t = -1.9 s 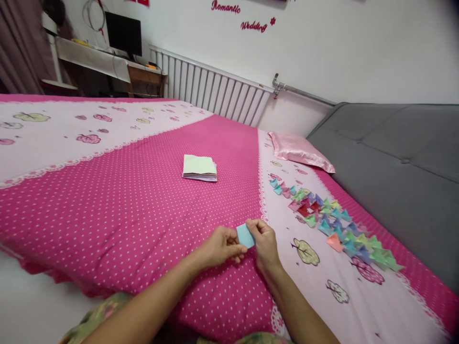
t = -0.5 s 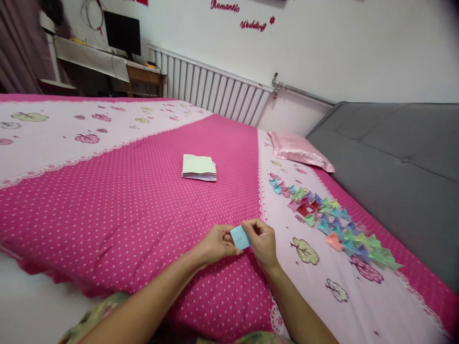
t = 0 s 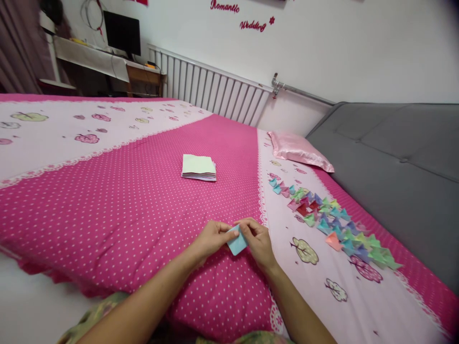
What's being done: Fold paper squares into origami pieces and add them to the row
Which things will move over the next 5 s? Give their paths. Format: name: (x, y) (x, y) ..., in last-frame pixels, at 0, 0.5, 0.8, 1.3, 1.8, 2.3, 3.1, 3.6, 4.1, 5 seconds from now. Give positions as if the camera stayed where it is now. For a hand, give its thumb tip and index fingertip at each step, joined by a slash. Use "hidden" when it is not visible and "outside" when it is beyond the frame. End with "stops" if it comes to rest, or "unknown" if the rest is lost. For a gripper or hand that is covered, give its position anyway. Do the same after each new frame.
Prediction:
light blue origami paper: (237, 241) (228, 224) (228, 223) (230, 225) (233, 227) (234, 229) (234, 230) (234, 231) (233, 235) (239, 236)
left hand: (242, 231)/(238, 244) (230, 215)/(230, 225) (230, 214)/(231, 226) (232, 216)/(233, 228) (234, 220)/(240, 229) (240, 227)/(242, 238) (238, 225)/(234, 239) (240, 227)/(234, 243) (238, 227)/(232, 242) (236, 224)/(229, 239)
right hand: (241, 225)/(235, 225) (244, 227)/(246, 212) (239, 231)/(232, 221) (238, 236)/(231, 223) (239, 227)/(236, 226) (241, 226)/(237, 228) (240, 225)/(238, 223) (243, 226)/(235, 218) (241, 230)/(232, 221) (245, 222)/(245, 228)

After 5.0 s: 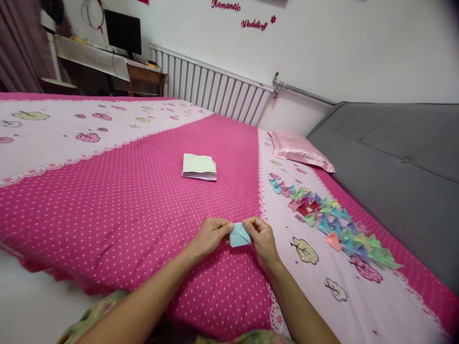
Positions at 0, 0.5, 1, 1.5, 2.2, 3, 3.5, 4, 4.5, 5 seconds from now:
light blue origami paper: (240, 235) (235, 217) (235, 215) (238, 222) (238, 219) (240, 218) (238, 217) (236, 217) (234, 220) (234, 228)
left hand: (236, 224)/(229, 239) (245, 231)/(241, 225) (236, 219)/(237, 220) (240, 228)/(241, 220) (238, 225)/(238, 227) (238, 223)/(237, 223) (237, 223)/(236, 223) (235, 222)/(237, 222) (237, 222)/(234, 211) (239, 224)/(238, 229)
right hand: (245, 221)/(245, 227) (244, 220)/(244, 222) (238, 225)/(236, 224) (242, 225)/(241, 223) (243, 226)/(240, 231) (245, 225)/(247, 217) (247, 227)/(246, 214) (243, 224)/(241, 212) (244, 225)/(241, 217) (239, 228)/(238, 225)

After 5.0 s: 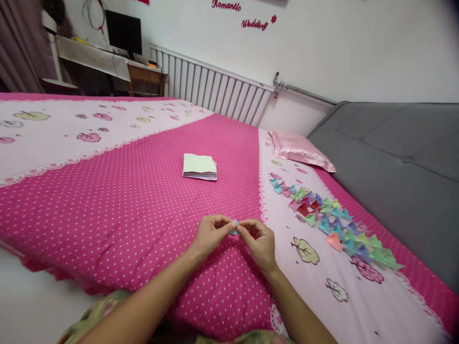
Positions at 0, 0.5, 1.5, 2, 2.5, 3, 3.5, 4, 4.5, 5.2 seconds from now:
light blue origami paper: (235, 227) (233, 230) (233, 228) (241, 234) (243, 231) (232, 223) (236, 227) (241, 232) (244, 232) (238, 221)
left hand: (239, 224)/(238, 228) (237, 225)/(233, 230) (231, 217)/(233, 221) (237, 223)/(239, 234) (247, 237)/(252, 232) (234, 225)/(241, 215) (246, 233)/(242, 222) (246, 236)/(240, 245) (248, 238)/(243, 247) (244, 229)/(241, 237)
right hand: (239, 228)/(239, 225) (238, 228)/(236, 225) (235, 232)/(235, 217) (238, 231)/(235, 219) (243, 229)/(241, 224) (238, 236)/(233, 217) (241, 227)/(243, 213) (246, 223)/(249, 234) (247, 220)/(251, 231) (244, 224)/(243, 223)

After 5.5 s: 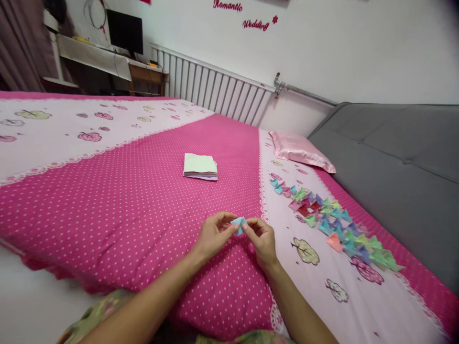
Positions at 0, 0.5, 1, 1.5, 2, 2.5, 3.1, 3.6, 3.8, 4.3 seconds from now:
light blue origami paper: (239, 225) (235, 226) (235, 227) (235, 228) (234, 230) stops
left hand: (239, 226)/(238, 220) (237, 228)/(239, 226) (236, 230)/(240, 227) (236, 231)/(239, 229) (236, 231)/(239, 231) stops
right hand: (244, 224)/(243, 226) (239, 230)/(239, 227) stops

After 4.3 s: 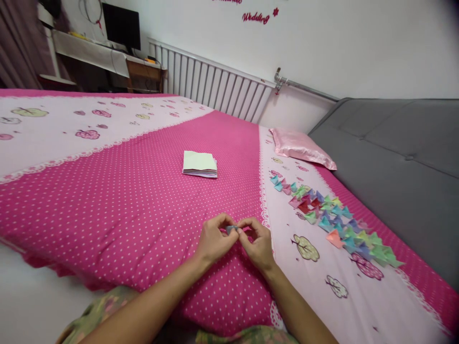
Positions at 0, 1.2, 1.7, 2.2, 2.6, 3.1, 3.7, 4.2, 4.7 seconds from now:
left hand: (234, 231)/(235, 229) (233, 224)/(234, 217) (232, 220)/(238, 216) (236, 227)/(234, 212) (234, 232)/(233, 219) (238, 228)/(234, 221) (233, 226)/(235, 219) (211, 204)/(214, 199) (203, 225)/(196, 210)
right hand: (239, 230)/(238, 229) (246, 227)/(246, 227) (241, 223)/(247, 218) (240, 223)/(244, 219) (235, 228)/(239, 222) (234, 229)/(239, 224) (241, 224)/(243, 221) (243, 223)/(244, 219) (272, 249)/(272, 241)

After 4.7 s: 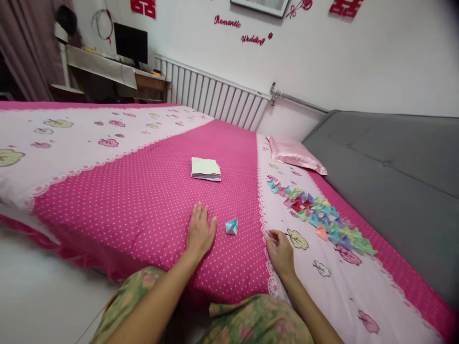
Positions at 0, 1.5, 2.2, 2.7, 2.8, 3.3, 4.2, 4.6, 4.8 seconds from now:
light blue origami paper: (232, 226) (232, 226) (232, 226) (232, 226) (232, 226) (232, 226) (233, 209) (260, 168) (254, 168)
left hand: (214, 218)/(207, 207) (203, 252)/(198, 228) (203, 252)/(200, 228) (203, 253)/(200, 228) (203, 253)/(200, 228) (201, 255)/(197, 232) (253, 159)/(253, 160) (246, 164)/(251, 164) (253, 173)/(247, 163)
right hand: (270, 238)/(270, 232) (309, 285)/(315, 270) (311, 285)/(313, 269) (311, 285)/(313, 269) (311, 285)/(313, 269) (306, 283)/(308, 270) (243, 205)/(240, 207) (267, 171)/(267, 172) (260, 172)/(259, 174)

